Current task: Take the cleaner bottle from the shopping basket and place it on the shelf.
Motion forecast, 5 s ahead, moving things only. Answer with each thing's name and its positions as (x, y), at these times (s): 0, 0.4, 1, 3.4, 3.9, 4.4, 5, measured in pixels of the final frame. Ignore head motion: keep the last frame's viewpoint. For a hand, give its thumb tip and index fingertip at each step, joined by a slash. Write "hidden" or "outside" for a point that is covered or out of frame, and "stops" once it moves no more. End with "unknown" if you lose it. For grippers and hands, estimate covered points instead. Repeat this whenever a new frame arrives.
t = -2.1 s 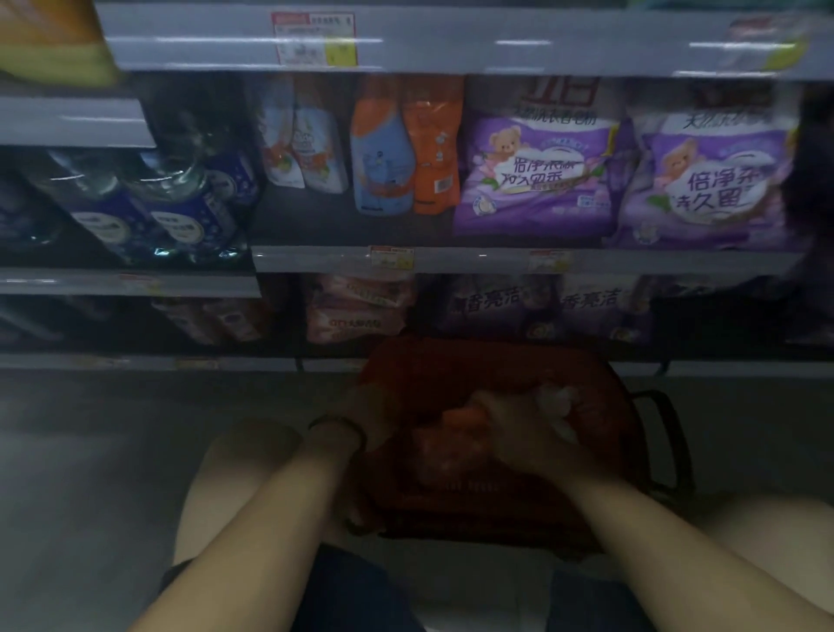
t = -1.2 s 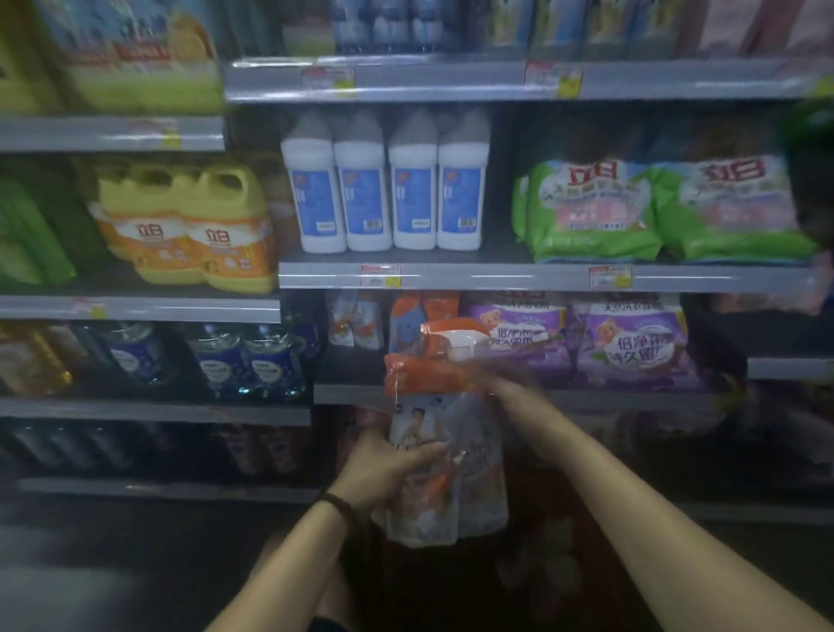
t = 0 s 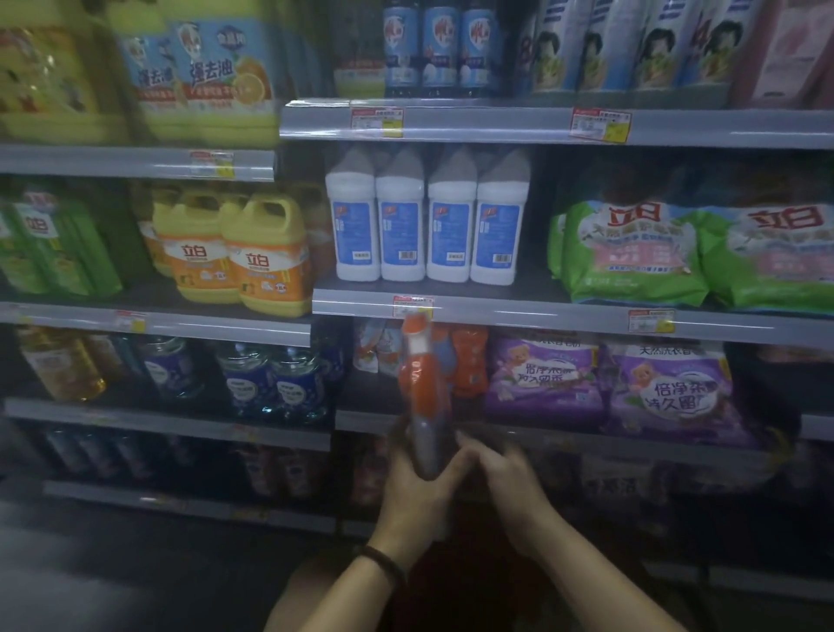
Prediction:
orange and blue cleaner twin pack: (425, 397) (410, 429) (377, 386) (383, 351) stops
tall white cleaner bottle: (586, 631) (586, 631) (586, 631) (586, 631) outside outside (583, 560)
left hand: (480, 454)/(428, 417) (392, 426)/(398, 437) (368, 393)/(359, 382) (511, 605)/(510, 604) (511, 603)/(509, 604) (503, 615)/(499, 611) (585, 594)/(586, 520)
right hand: (459, 441)/(447, 434) (434, 436)/(437, 424) (394, 386)/(396, 380) (597, 630)/(610, 605) unknown

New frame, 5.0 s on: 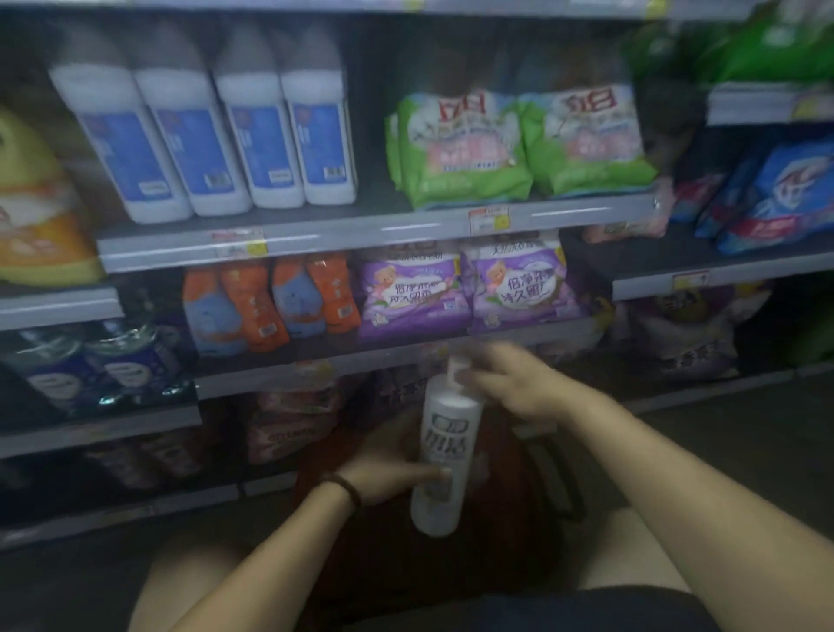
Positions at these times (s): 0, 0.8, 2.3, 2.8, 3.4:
tall white cleaner bottle: (444, 451) outside hidden outside outside
left hand: (451, 477)/(447, 415) outside unknown
right hand: (458, 373)/(447, 362) (446, 75)/(434, 35) outside outside outside

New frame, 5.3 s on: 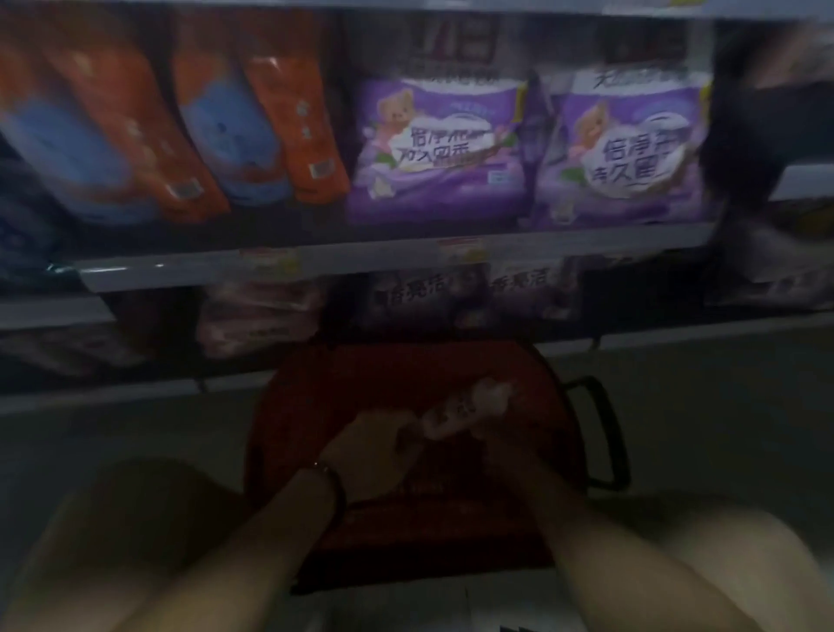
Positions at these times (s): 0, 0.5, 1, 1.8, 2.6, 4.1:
tall white cleaner bottle: (464, 409) (455, 412) (448, 415) (504, 423) hidden hidden
left hand: (417, 442)/(413, 441) (418, 430)/(419, 428) (398, 433)/(397, 419) (537, 463)/(509, 364) unknown

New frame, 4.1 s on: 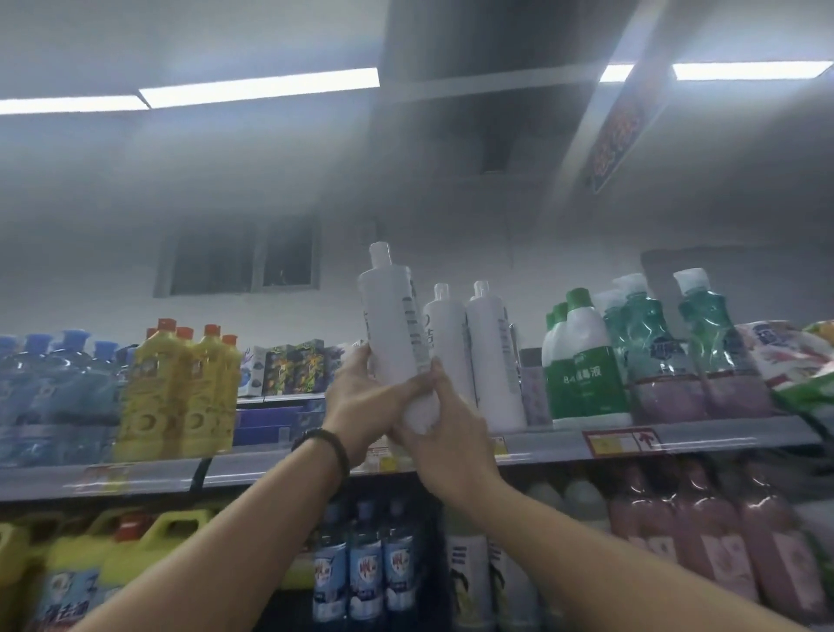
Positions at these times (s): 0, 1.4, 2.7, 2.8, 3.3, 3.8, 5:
tall white cleaner bottle: (396, 339) (398, 366) hidden hidden hidden hidden hidden
left hand: (445, 372)/(400, 346) (414, 395)/(387, 379) outside outside outside outside outside
right hand: (381, 421)/(434, 346) (420, 456)/(423, 423) outside outside outside outside outside

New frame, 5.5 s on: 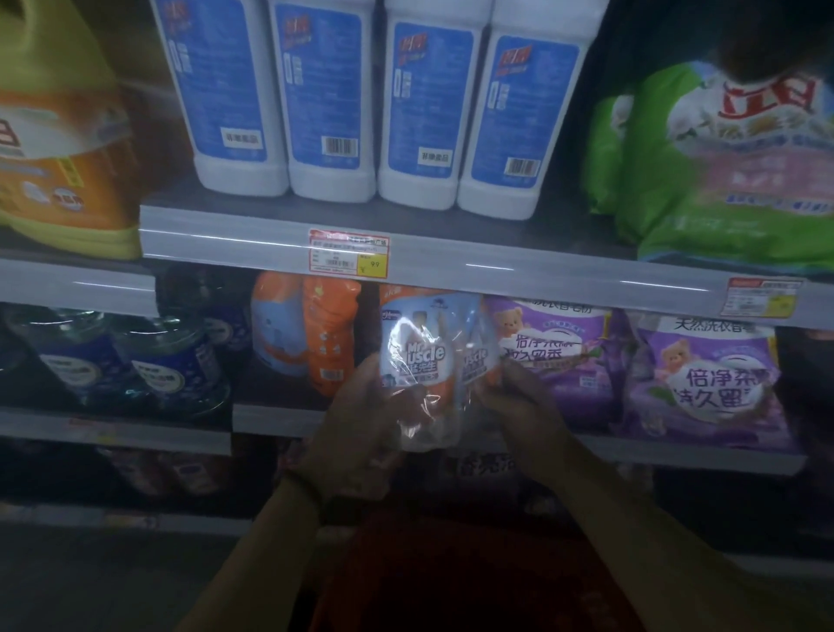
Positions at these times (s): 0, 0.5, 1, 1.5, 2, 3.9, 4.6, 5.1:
orange and blue cleaner twin pack: (305, 328) (305, 328) (305, 328) (305, 328) (305, 328) (284, 395) (288, 369) (303, 325)
orange and blue cleaner twin pack: (437, 366) (433, 339) (422, 335) (423, 331) (407, 330) stops
left hand: (422, 386)/(421, 357) (403, 360)/(440, 327) (438, 404)/(383, 337) (437, 387)/(397, 324) (394, 381)/(407, 367) (290, 415)/(273, 399) (275, 385)/(280, 352) (295, 344)/(283, 309)
right hand: (475, 389)/(473, 386) (459, 365)/(463, 344) (448, 349)/(456, 333) (451, 357)/(460, 338) (407, 380)/(407, 369) (307, 463)/(317, 414) (319, 400)/(328, 365) (323, 347)/(339, 338)

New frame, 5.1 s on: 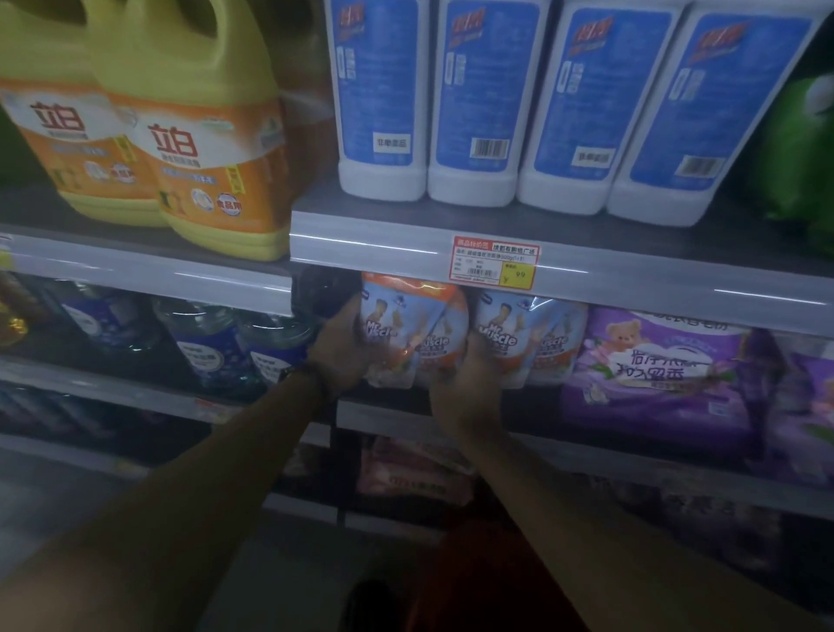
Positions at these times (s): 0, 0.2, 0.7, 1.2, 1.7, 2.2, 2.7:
pair of white bottles with blue labels: (434, 72) (434, 72) (434, 72) (434, 72) (434, 72) (433, 76) (402, 58)
left hand: (407, 348)/(394, 312) (412, 351)/(380, 309) (417, 335)/(378, 303) (415, 333)/(377, 312) (403, 115)/(351, 69) (438, 109)/(402, 83) (389, 40)/(374, 27)
right hand: (432, 352)/(447, 343) (433, 367)/(443, 358) (420, 375)/(436, 331) (431, 383)/(435, 340) (518, 191)/(531, 143) (450, 232)/(492, 120) (421, 167)/outside

